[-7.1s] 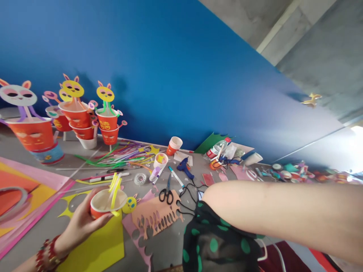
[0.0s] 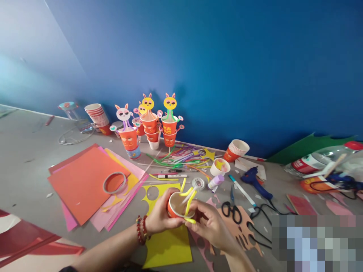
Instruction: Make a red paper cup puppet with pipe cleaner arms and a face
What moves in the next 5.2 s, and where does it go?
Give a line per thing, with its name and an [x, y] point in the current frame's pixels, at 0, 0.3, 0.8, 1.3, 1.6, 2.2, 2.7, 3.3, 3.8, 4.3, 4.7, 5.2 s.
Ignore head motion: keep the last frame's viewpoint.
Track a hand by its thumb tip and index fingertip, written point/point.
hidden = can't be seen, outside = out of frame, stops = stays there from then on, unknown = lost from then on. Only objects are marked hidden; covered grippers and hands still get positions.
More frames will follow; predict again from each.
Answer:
red paper cup with yellow pipe cleaner arms: [179, 206] [179, 206] [178, 209] [178, 209] [178, 208] [179, 209] [183, 221] [175, 229] [179, 215] [181, 219] [181, 207] [200, 197]
left hand: [186, 224]/[181, 195] [186, 223]/[180, 195] [185, 226]/[180, 196] [184, 227]/[180, 196] [185, 227]/[179, 195] [185, 228]/[180, 195] [176, 243]/[186, 202] [164, 218]/[190, 218] [170, 203]/[187, 198] [172, 219]/[187, 198] [176, 215]/[184, 191] [144, 168]/[146, 180]
right hand: [184, 223]/[191, 220] [184, 223]/[186, 217] [188, 224]/[187, 221] [188, 225]/[185, 218] [188, 224]/[188, 218] [189, 226]/[186, 226] [205, 205]/[205, 211] [191, 222]/[183, 207] [194, 213]/[191, 204] [205, 197]/[206, 204] [182, 223]/[185, 192] [202, 201]/[201, 187]

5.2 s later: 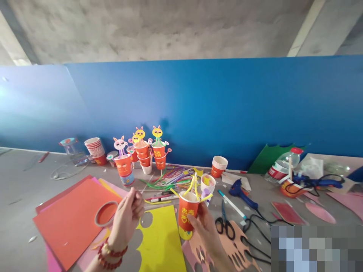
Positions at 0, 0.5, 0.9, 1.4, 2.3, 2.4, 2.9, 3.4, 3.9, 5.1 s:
red paper cup with yellow pipe cleaner arms: [188, 210] [185, 213] [181, 217] [182, 221] [182, 220] [184, 218] [183, 216] [184, 211] [188, 214] [182, 227]
left hand: [137, 187]/[139, 199] [152, 189]/[151, 177] [191, 191]/[188, 190] [189, 188]/[186, 192] [180, 187]/[183, 182] [172, 187]/[177, 189] [165, 199]/[164, 207] [171, 203]/[169, 201] [170, 201]/[175, 196] [168, 217]/[168, 217]
right hand: [190, 212]/[189, 200] [185, 218]/[189, 199] [182, 225]/[187, 203] [184, 230]/[184, 206] [183, 230]/[184, 207] [184, 228]/[185, 205] [184, 227]/[187, 201] [184, 222]/[190, 201] [188, 224]/[192, 201] [186, 240]/[183, 211]

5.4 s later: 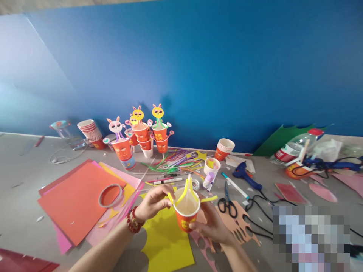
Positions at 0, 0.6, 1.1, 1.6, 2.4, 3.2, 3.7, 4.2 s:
red paper cup with yellow pipe cleaner arms: [187, 211] [187, 227] [178, 239] [177, 242] [179, 239] [178, 234] [178, 227] [170, 221]
left hand: [171, 202]/[173, 200] [167, 210]/[168, 209] [163, 217]/[165, 212] [165, 217]/[167, 212] [169, 217]/[169, 212] [166, 214]/[169, 209] [167, 212]/[177, 199] [164, 201]/[184, 205]
right hand: [191, 224]/[185, 197] [206, 224]/[195, 199] [196, 232]/[192, 223] [195, 235]/[193, 229] [196, 228]/[195, 226] [194, 224]/[194, 222] [195, 223]/[193, 218] [188, 219]/[187, 215]

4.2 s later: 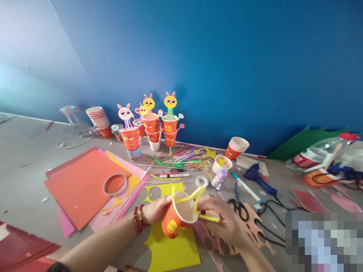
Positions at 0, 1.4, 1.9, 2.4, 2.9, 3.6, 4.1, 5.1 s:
red paper cup with yellow pipe cleaner arms: [179, 216] [170, 201] [171, 203] [166, 193] [168, 198] [168, 207] [164, 214] [166, 210]
yellow paper bunny face cutout: hidden [196, 207] [196, 207] [196, 207] [194, 204] [212, 204] [198, 215] [193, 184]
left hand: [173, 194]/[194, 201] [164, 179]/[183, 192] [166, 180]/[183, 191] [161, 175]/[177, 182] [164, 177]/[180, 188] [168, 183]/[184, 200] [163, 188]/[185, 204] [159, 192]/[184, 194]
right hand: [199, 217]/[198, 212] [199, 203]/[194, 199] [209, 193]/[211, 201] [199, 206]/[204, 199] [197, 200]/[202, 201] [220, 202]/[217, 201] [206, 219]/[206, 220] [211, 197]/[213, 208]

